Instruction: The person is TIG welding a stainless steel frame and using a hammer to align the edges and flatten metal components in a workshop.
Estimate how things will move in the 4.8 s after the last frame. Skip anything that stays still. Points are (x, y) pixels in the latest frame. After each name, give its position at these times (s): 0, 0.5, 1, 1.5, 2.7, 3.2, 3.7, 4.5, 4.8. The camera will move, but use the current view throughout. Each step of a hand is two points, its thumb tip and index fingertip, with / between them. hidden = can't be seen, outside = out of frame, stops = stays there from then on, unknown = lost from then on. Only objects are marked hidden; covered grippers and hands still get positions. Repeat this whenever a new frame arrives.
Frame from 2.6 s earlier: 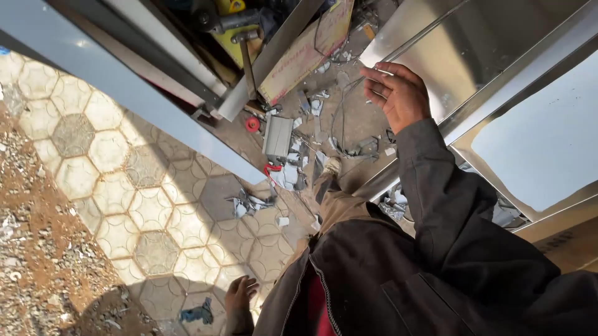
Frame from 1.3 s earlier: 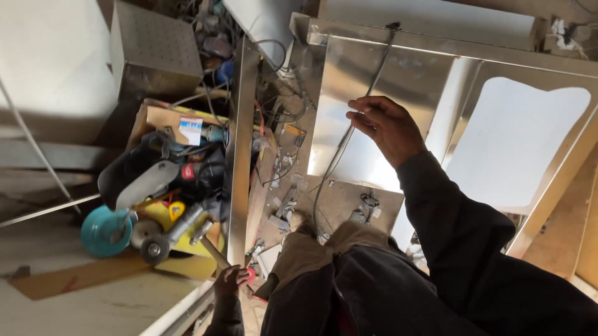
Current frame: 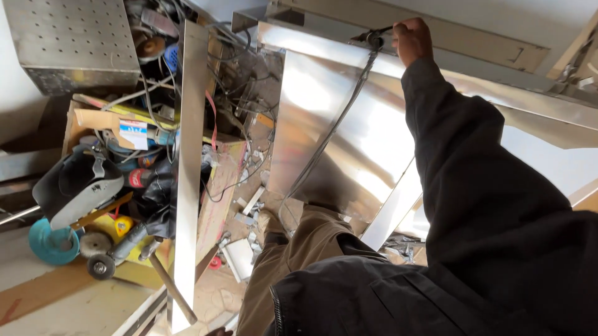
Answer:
black TIG welding torch: (375, 41) (374, 43) (387, 21) (334, 111) outside outside outside outside outside
right hand: (398, 24)/(397, 26) (377, 49)/(386, 37) (386, 35)/(402, 31) (331, 199)/(329, 146) outside outside outside outside outside

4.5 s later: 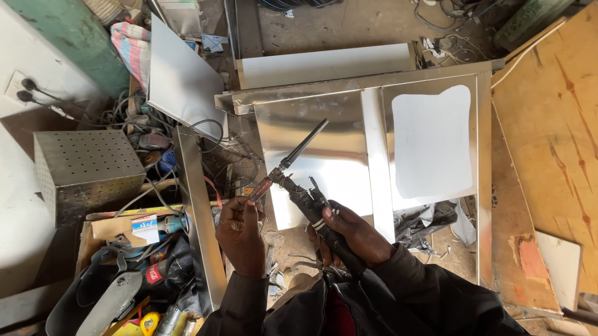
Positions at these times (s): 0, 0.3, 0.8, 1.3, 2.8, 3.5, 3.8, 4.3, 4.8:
black TIG welding torch: (311, 210) (299, 200) (285, 119) (278, 98) (282, 118) (289, 121) (291, 121) (297, 123) (290, 120)
left hand: (250, 203)/(251, 203) (238, 201)/(237, 199) (228, 184)/(235, 185) (249, 117)/(248, 120) (249, 99)/(252, 104) (254, 99)/(253, 102) (255, 99)/(254, 101) (256, 99)/(255, 102) (246, 100)/(248, 102)
right hand: (322, 208)/(306, 219) (307, 200)/(300, 201) (287, 125)/(287, 130) (279, 100)/(276, 104) (281, 121)/(276, 126) (288, 123)/(283, 128) (290, 123)/(284, 128) (295, 126)/(292, 129) (289, 122)/(285, 126)

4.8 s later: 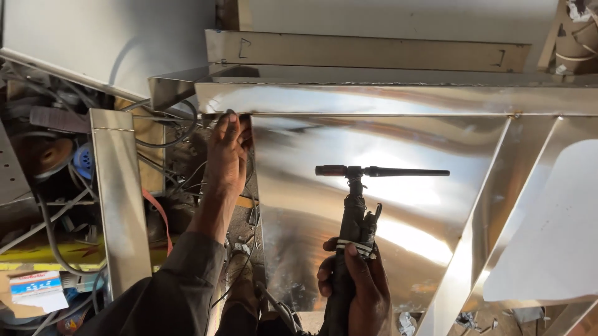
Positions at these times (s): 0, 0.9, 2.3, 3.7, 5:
black TIG welding torch: (353, 235) (213, 181) (205, 162) (205, 162) (211, 163)
left hand: (234, 118)/(242, 111) (216, 196)/(229, 189) (196, 183)/(227, 174) (204, 187)/(232, 181) (209, 187)/(232, 177)
right hand: (351, 248)/(333, 246) (202, 190)/(244, 162) (184, 168)/(242, 160) (184, 170)/(239, 161) (191, 171)/(247, 161)

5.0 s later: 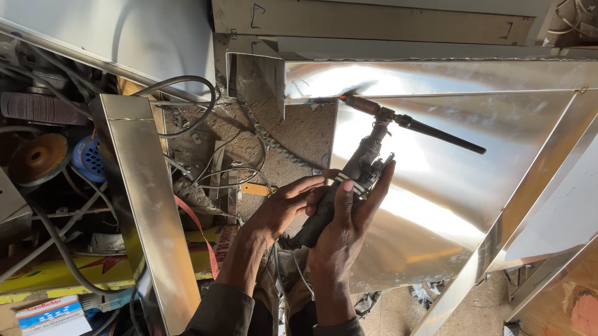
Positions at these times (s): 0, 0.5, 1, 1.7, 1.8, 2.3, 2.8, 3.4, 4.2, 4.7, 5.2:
black TIG welding torch: (357, 168) (351, 167) (353, 167) (358, 169) (368, 180) (417, 227) (493, 262) (554, 278) (576, 237) (440, 224) (312, 156)
left hand: (318, 192)/(326, 176) (309, 202)/(331, 180) (307, 203)/(327, 181) (315, 193)/(324, 179) (317, 191)/(325, 178) (343, 197)/(333, 179) (379, 152)/(358, 148) (397, 149)/(337, 148) (369, 310)/(375, 295) (323, 317)/(333, 318) (256, 288)/(272, 279)
right hand: (347, 182)/(393, 162) (338, 182)/(384, 162) (337, 183)/(386, 165) (347, 188)/(394, 168) (360, 198)/(405, 175) (414, 248)/(450, 221) (500, 285)/(526, 254) (564, 299)/(581, 266) (575, 263)/(553, 247) (438, 300)/(431, 236) (302, 252)/(332, 152)

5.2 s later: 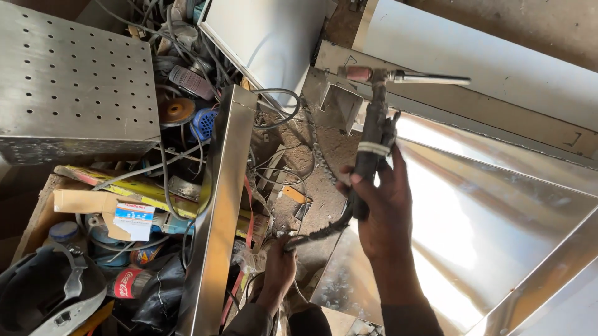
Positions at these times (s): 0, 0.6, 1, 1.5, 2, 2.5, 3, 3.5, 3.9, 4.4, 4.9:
black TIG welding torch: (374, 138) (411, 41) (264, 98) (252, 306) outside outside outside outside outside outside outside
left hand: (291, 239)/(303, 239) (281, 123)/(284, 121) (277, 219)/(276, 217) outside outside outside outside outside outside outside outside
right hand: (355, 176)/(383, 144) (385, 45)/(393, 32) (249, 141)/(257, 125) outside outside outside outside outside outside outside outside

